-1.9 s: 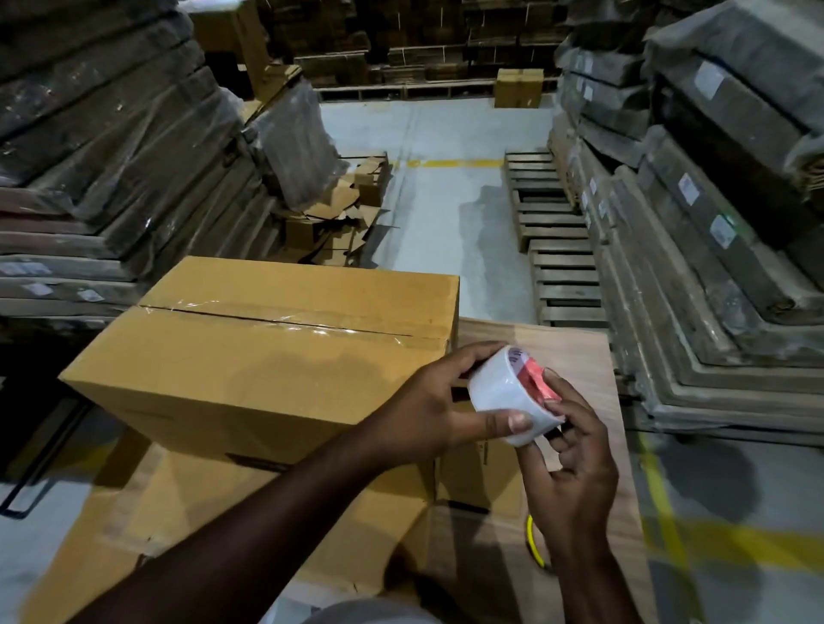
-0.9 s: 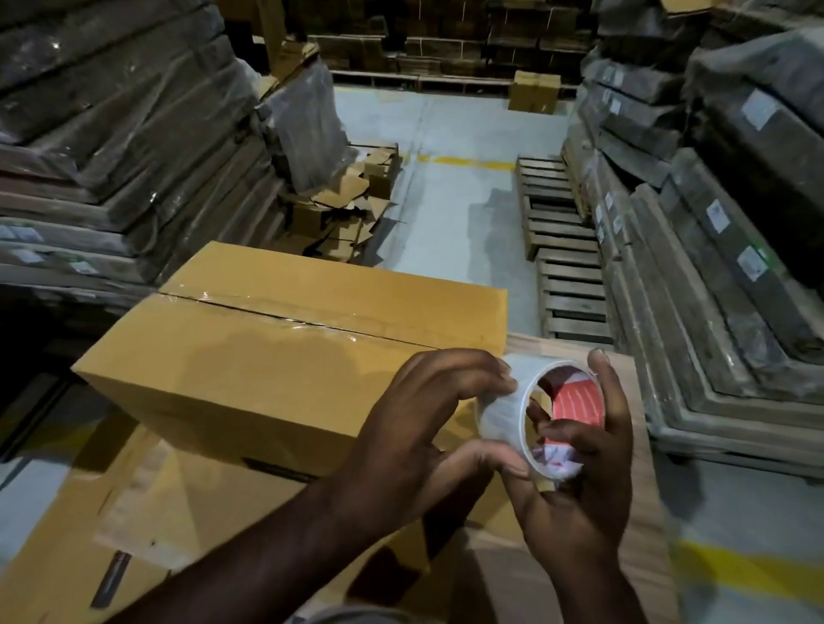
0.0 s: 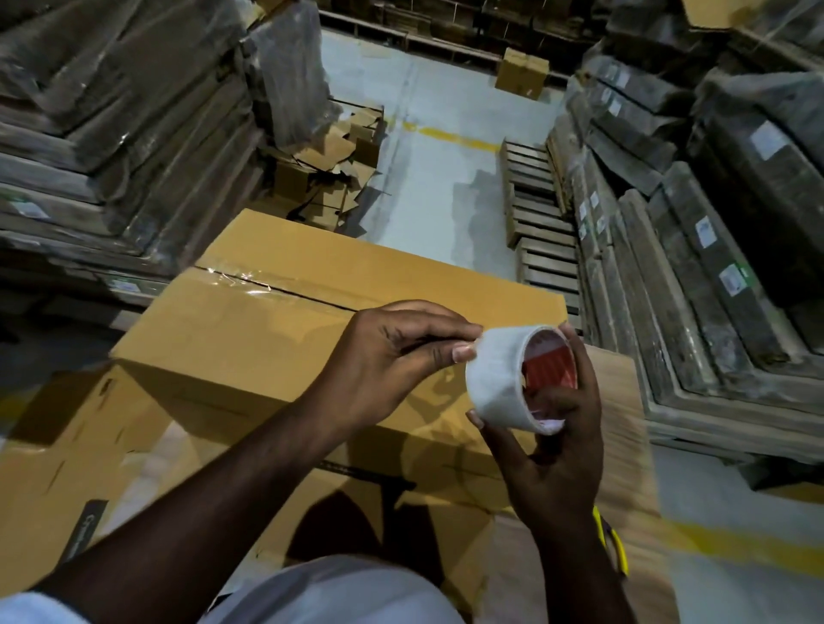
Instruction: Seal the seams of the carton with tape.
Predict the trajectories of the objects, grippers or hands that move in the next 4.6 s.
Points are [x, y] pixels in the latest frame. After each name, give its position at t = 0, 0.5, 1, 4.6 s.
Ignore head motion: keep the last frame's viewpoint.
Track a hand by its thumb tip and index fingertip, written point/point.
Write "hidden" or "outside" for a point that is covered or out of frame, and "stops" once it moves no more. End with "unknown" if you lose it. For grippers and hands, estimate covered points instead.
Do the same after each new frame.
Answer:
roll of clear packing tape: [521, 378] [525, 381] [540, 378] hidden
right hand: [480, 416]/[531, 401] [486, 416]/[531, 398] [505, 419]/[551, 399] unknown

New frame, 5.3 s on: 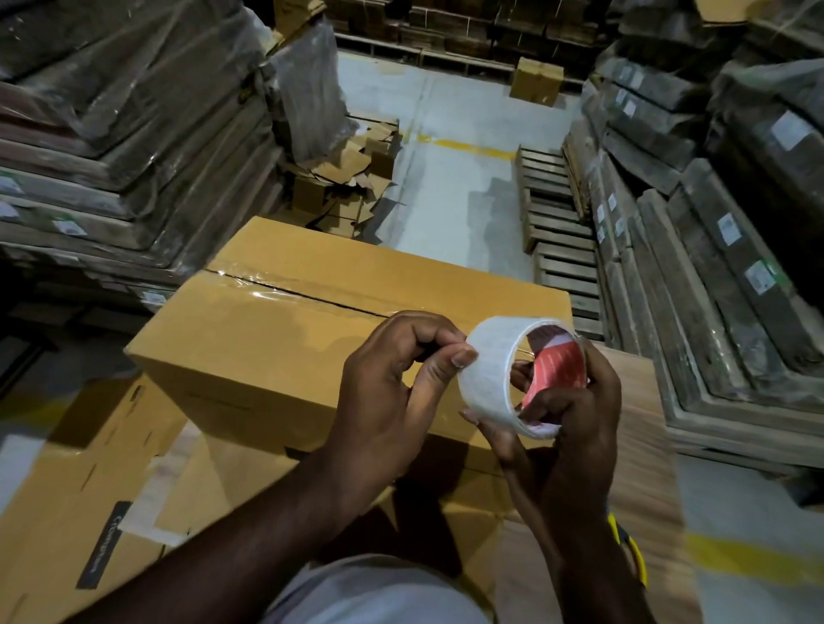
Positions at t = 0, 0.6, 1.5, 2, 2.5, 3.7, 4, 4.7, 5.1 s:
roll of clear packing tape: [521, 376] [524, 383] [522, 377] [518, 383] [523, 392] [458, 373] [450, 376] stops
left hand: [461, 352]/[455, 339] [458, 347]/[464, 343] [466, 361]/[473, 332] [458, 361]/[463, 347] [471, 365]/[479, 359] [481, 414]/[461, 419] [475, 421]/[458, 422] [480, 419]/[461, 419] [475, 415]/[454, 419]
right hand: [478, 417]/[524, 402] [480, 423]/[533, 411] [484, 423]/[534, 409] [484, 418]/[513, 405] [483, 417]/[524, 355] [503, 382]/[494, 369] [502, 381]/[494, 381] [502, 381]/[496, 369] [499, 376]/[491, 369]

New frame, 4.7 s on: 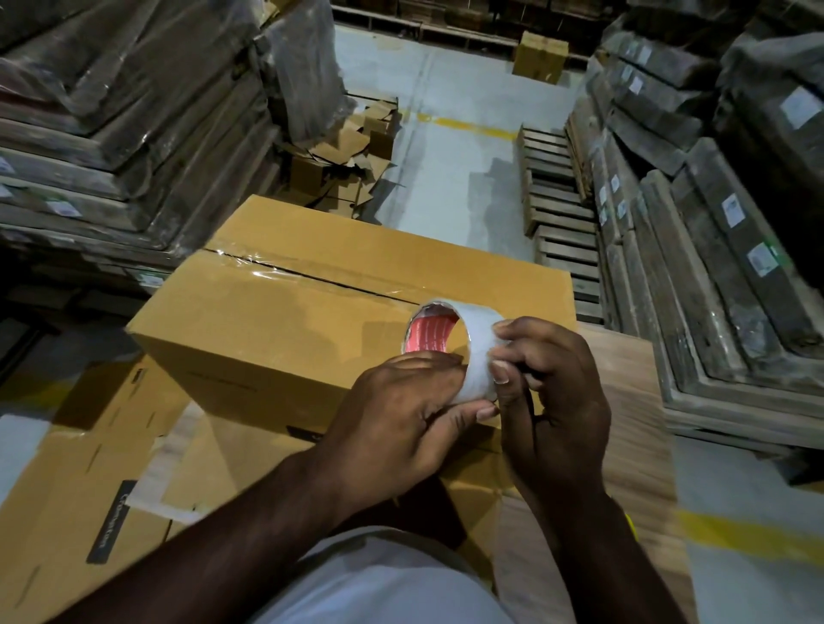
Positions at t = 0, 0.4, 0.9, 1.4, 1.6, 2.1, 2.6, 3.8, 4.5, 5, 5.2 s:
roll of clear packing tape: [453, 351] [447, 350] [436, 361] [446, 363] [441, 359] [435, 359] [435, 361] [436, 369] [445, 365] [454, 377] [455, 380]
left hand: [483, 395]/[463, 396] [478, 391]/[456, 395] [470, 402]/[455, 397] [471, 404]/[451, 410] [467, 403]/[448, 408] [466, 410]/[452, 403] [465, 415]/[449, 401] [471, 421]/[451, 414] [469, 408]/[451, 410] [478, 423]/[460, 426] [481, 419]/[455, 424]
right hand: [505, 358]/[499, 345] [502, 353]/[494, 346] [493, 355]/[487, 346] [489, 366]/[487, 328] [487, 381]/[484, 352] [496, 371]/[487, 355] [490, 375]/[496, 363] [489, 389]/[499, 377] [501, 376]/[503, 335] [497, 363]/[500, 363] [495, 372]/[494, 362]

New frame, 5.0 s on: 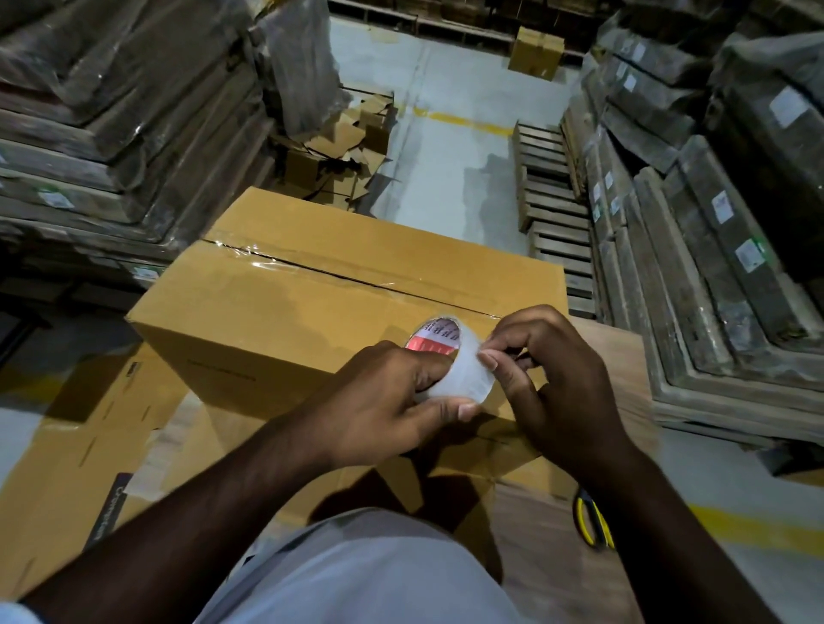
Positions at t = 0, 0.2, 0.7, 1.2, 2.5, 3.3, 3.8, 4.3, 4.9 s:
roll of clear packing tape: [449, 363] [451, 366] [455, 334] [490, 350] [599, 412] [604, 388] [596, 377] [575, 371] [564, 387]
left hand: [472, 406]/[455, 410] [475, 403]/[450, 408] [453, 326]/[478, 333] [458, 318]/[458, 310] [516, 227]/[498, 224] [565, 337]/[573, 305] [564, 317]/[583, 286] [560, 307]/[539, 277] [527, 350]/[546, 340]
right hand: [491, 350]/[493, 350] [489, 358]/[488, 349] [451, 378]/[460, 356] [492, 384]/[487, 376] [575, 408]/[599, 384] [592, 412]/[602, 372] [586, 407]/[584, 381] [557, 405]/[564, 388] [542, 424]/[559, 409]

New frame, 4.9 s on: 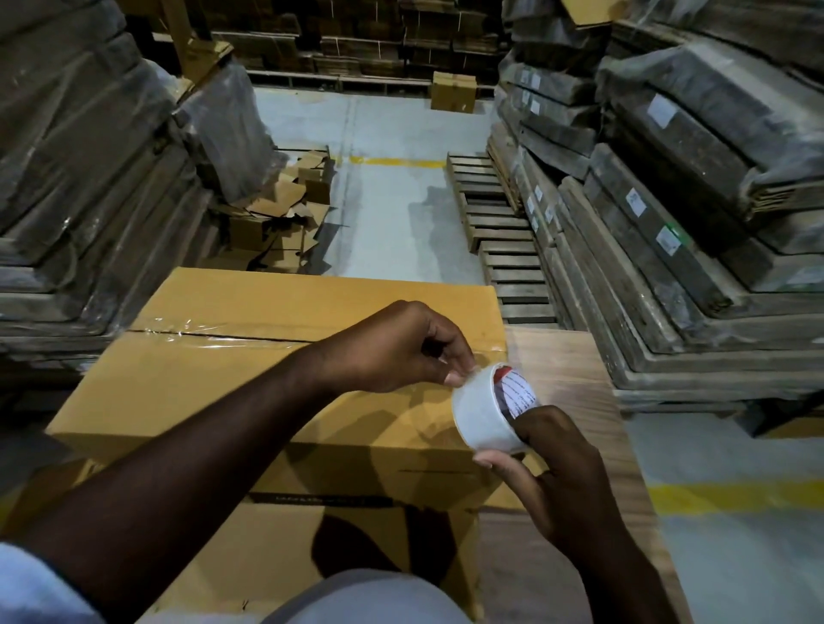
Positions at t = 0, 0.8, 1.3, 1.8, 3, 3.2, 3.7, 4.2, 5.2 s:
roll of clear packing tape: [496, 409] [494, 400] [502, 386] [511, 375] [508, 382] [503, 381] [505, 382] [491, 399] [495, 388]
left hand: [454, 381]/[470, 367] [461, 390]/[457, 350] [473, 367]/[469, 359] [486, 345]/[487, 346] [489, 354]/[475, 347] [486, 340]/[472, 336] [471, 334]/[476, 330] [484, 374]/[491, 336] [468, 349]/[468, 355]
right hand: [482, 451]/[498, 431] [480, 439]/[495, 420] [481, 423]/[504, 417] [499, 408]/[515, 404] [491, 394]/[513, 364] [486, 382]/[505, 368] [491, 410]/[507, 420] [473, 430]/[498, 442] [475, 404]/[488, 386]

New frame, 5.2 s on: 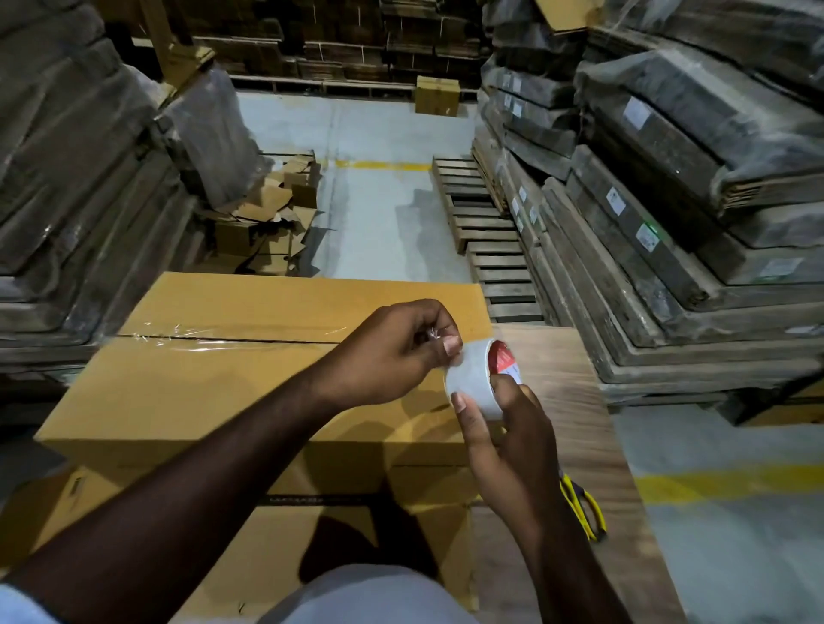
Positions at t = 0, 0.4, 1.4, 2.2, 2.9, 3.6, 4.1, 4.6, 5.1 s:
roll of clear packing tape: [483, 380] [484, 375] [519, 329] [494, 345] [498, 344] [498, 339] [499, 353] [514, 456] [495, 500]
left hand: [456, 343]/[455, 348] [471, 351]/[480, 327] [510, 251]/[505, 251] [469, 258]/[463, 243] [461, 290]/[468, 290] [471, 287]/[463, 297] [489, 293]/[455, 308] [494, 293]/[461, 311] [495, 291]/[464, 304]
right hand: [463, 395]/[476, 378] [470, 379]/[494, 341] [509, 330]/[506, 331] [499, 334]/[487, 338] [504, 342]/[489, 341] [509, 328]/[490, 355] [508, 345]/[486, 362] [526, 441]/[519, 452] [501, 474]/[505, 509]

